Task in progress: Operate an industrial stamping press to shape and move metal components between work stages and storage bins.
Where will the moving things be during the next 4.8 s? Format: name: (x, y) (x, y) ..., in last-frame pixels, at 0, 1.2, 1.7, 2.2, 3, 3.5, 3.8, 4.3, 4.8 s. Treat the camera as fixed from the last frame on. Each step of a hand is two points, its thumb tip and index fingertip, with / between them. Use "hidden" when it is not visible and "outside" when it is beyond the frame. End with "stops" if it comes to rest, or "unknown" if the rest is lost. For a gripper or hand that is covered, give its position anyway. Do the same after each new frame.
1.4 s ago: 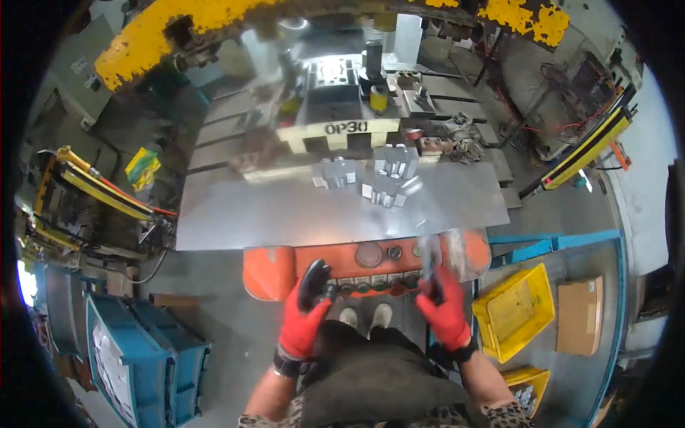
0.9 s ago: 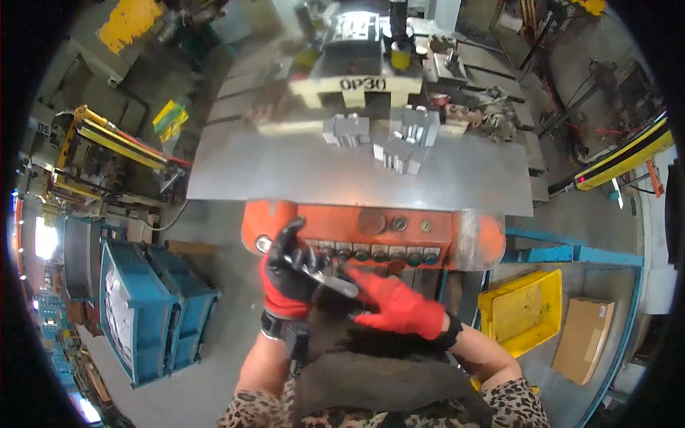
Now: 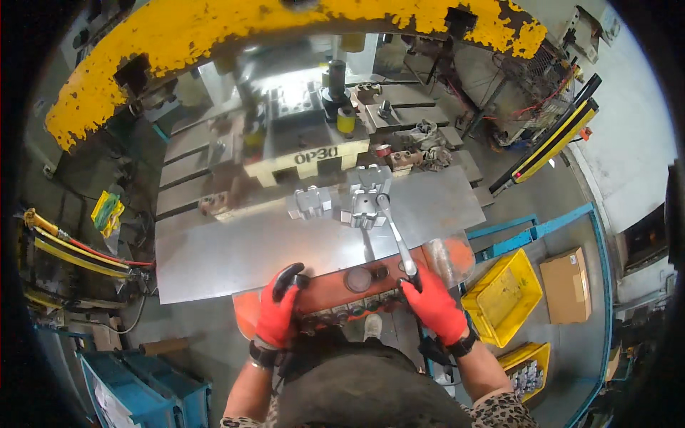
metal magnetic pickup tool: (399, 242) (327, 111) (325, 111) (319, 116) (489, 267) hidden hidden hidden hidden
stamped metal bracket: (365, 204) (295, 96) stops
left hand: (299, 283)/(302, 267) (237, 281)/(242, 271) (231, 286)/(234, 274) (228, 282)/(232, 271) (245, 323)/(246, 319) (264, 299)/(264, 296) stops
right hand: (403, 284)/(406, 260) (331, 136)/(335, 141) (327, 136)/(337, 138) (327, 144)/(335, 137) (468, 285)/(475, 279) (455, 271)/(453, 274) (450, 264)/(446, 262) (446, 262)/(442, 258) (453, 263)/(450, 259)

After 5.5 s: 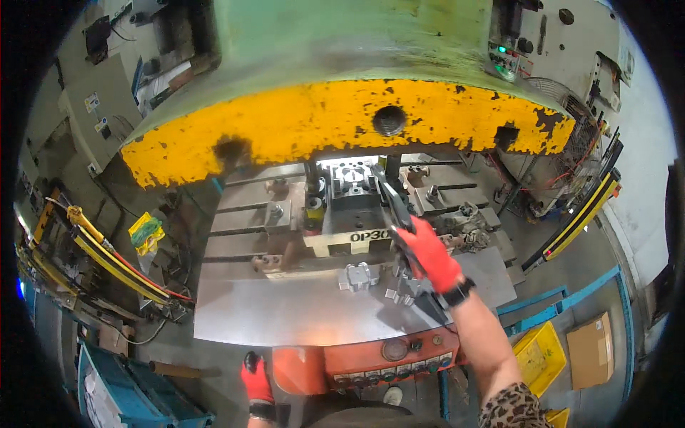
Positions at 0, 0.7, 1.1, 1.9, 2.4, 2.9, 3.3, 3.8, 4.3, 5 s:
metal magnetic pickup tool: (393, 200) (378, 215) (347, 328) (398, 293) (384, 197) (381, 198) (516, 332) hidden hidden (462, 260)
stamped metal bracket: (352, 173) (338, 179) (318, 305) (318, 313) (312, 309) stops
stamped metal bracket: hidden hidden (360, 273) (358, 266) (353, 175) stops
left hand: (260, 361)/(253, 354) (268, 323)/(249, 297) (321, 317)/(316, 287) (323, 325)/(315, 296) (295, 339)/(284, 310) (286, 342)/(276, 314) (269, 376)/(260, 364) (300, 365)/(295, 355) (298, 367)/(292, 357) (263, 347)/(245, 326)
right hand: (397, 234)/(398, 229) (381, 251)/(384, 242) (356, 359)/(354, 353) (402, 327)/(403, 318) (387, 223)/(391, 222) (399, 231)/(403, 212) (495, 351)/(504, 342) (476, 340)/(478, 329) (479, 336)/(476, 330) (462, 300)/(463, 285)

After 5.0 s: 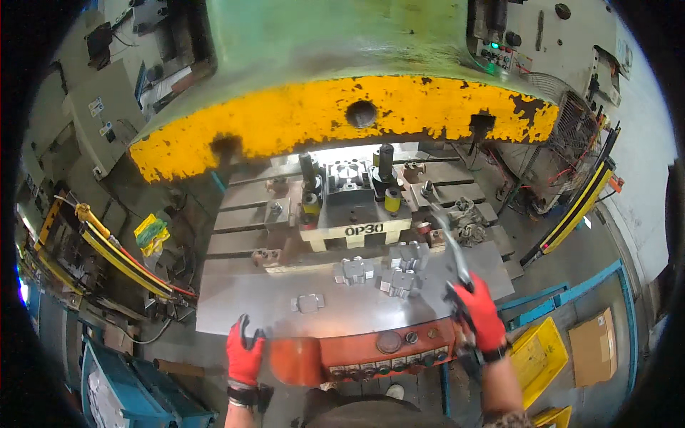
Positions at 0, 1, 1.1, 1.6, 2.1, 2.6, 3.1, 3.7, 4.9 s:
metal magnetic pickup tool: (455, 253) (341, 291) (342, 313) (389, 307) (387, 292) (383, 199) (375, 190) (515, 304) hidden
stamped metal bracket: (346, 171) (299, 257) (306, 287) (317, 302) (315, 301) (313, 304) stops
stamped metal bracket: hidden hidden hidden (356, 268) (358, 266) (350, 173) stops
left hand: (261, 339)/(244, 319) (300, 286)/(283, 243) (309, 303)/(305, 264) (312, 316)/(309, 290) (312, 315)/(309, 284) (311, 324)/(303, 290) (303, 328)/(294, 297) (260, 366)/(250, 353) (294, 362)/(287, 355)
right hand: (455, 292)/(457, 278) (361, 316)/(361, 287) (366, 350)/(362, 328) (396, 340)/(390, 330) (393, 322)/(399, 307) (386, 225)/(389, 228) (377, 214)/(385, 215) (492, 333)/(504, 320) (480, 328)/(476, 323)

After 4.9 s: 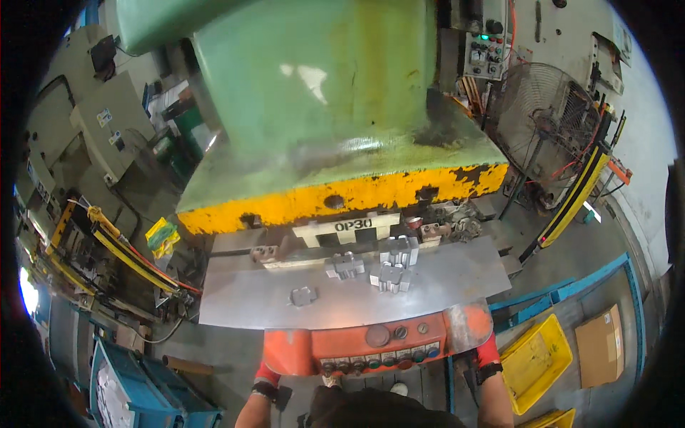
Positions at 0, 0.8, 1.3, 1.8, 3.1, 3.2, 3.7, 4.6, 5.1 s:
metal magnetic pickup tool: hidden hidden hidden (500, 339) (365, 208) (362, 200) (360, 185) hidden hidden
stamped metal bracket: (338, 172) (338, 172) (321, 233) (306, 293) (306, 297) (306, 297) (306, 297) (301, 294) (301, 294)
left hand: (293, 356)/(287, 349) (336, 164)/(313, 167) (357, 163)/(340, 160) (311, 281)/(289, 286) (304, 294)/(286, 284) (303, 296)/(285, 285) (298, 305)/(284, 296) (293, 354)/(287, 347) (291, 353)/(286, 347)
right hand: (476, 325)/(474, 320) (473, 332)/(474, 322) (472, 334)/(473, 327) (494, 350)/(493, 352) (369, 242)/(371, 244) (368, 230)/(370, 234) (359, 207)/(369, 208) (474, 329)/(472, 325) (473, 329)/(470, 327)

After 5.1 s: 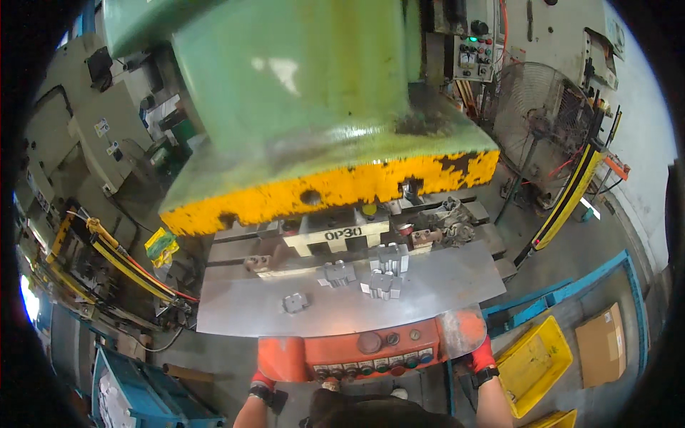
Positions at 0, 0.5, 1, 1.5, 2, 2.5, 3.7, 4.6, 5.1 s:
metal magnetic pickup tool: hidden hidden hidden (485, 364) (479, 358) (501, 349) (380, 309) (361, 263) (351, 199)
stamped metal bracket: (330, 179) (333, 177) (336, 176) (330, 192) (322, 210) (313, 231) (296, 300) stops
stamped metal bracket: hidden hidden hidden hidden hidden hidden hidden (330, 237) (328, 180)
left hand: (288, 360)/(283, 354) (263, 358)/(254, 360) (339, 175)/(314, 176) (350, 159)/(341, 156) (344, 173)/(327, 175) (321, 240)/(307, 216) (296, 314)/(290, 288) (284, 325)/(274, 298) (275, 342)/(264, 317)
right hand: (468, 334)/(466, 331) (470, 334)/(467, 331) (462, 365)/(474, 354) (471, 373)/(485, 366) (481, 389)/(477, 395) (478, 380)/(491, 370) (381, 346)/(385, 328) (371, 292)/(367, 290) (355, 223)/(357, 225)

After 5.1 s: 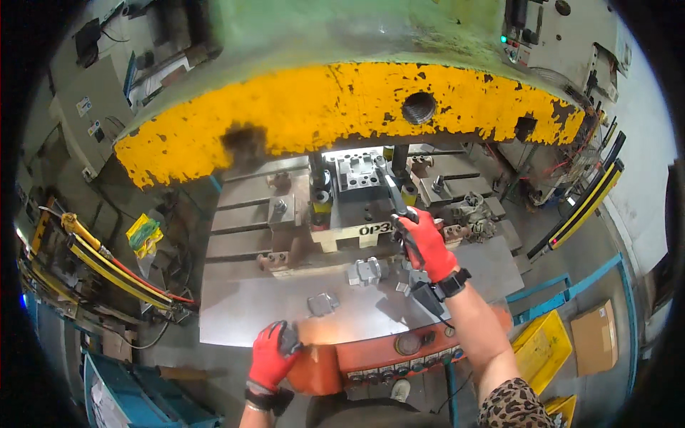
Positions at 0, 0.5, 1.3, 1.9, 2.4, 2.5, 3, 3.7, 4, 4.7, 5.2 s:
metal magnetic pickup tool: (393, 190) (386, 186) hidden hidden hidden hidden (413, 302) (408, 316) (423, 315) (438, 318) (453, 317)
stamped metal bracket: hidden hidden hidden hidden hidden hidden (418, 280) (418, 280) (403, 276) (418, 277) (422, 279)
left hand: (299, 350)/(284, 323) (302, 348)/(285, 324) (301, 370)/(296, 361) (317, 352)/(304, 340) (309, 366)/(296, 358) (293, 370)/(283, 366) (297, 224)/(288, 206) (379, 155)/(365, 144) (373, 161)/(354, 159) (373, 159)/(354, 156) (363, 244)/(345, 236)
right hand: (399, 218)/(397, 219) (388, 213)/(394, 219) (501, 348)/(500, 345) (484, 327)/(482, 320) (493, 324)/(488, 321) (494, 329)/(490, 326) (425, 337)/(425, 322) (413, 353)/(415, 333) (427, 358)/(431, 336) (438, 361)/(441, 344) (453, 361)/(452, 343)

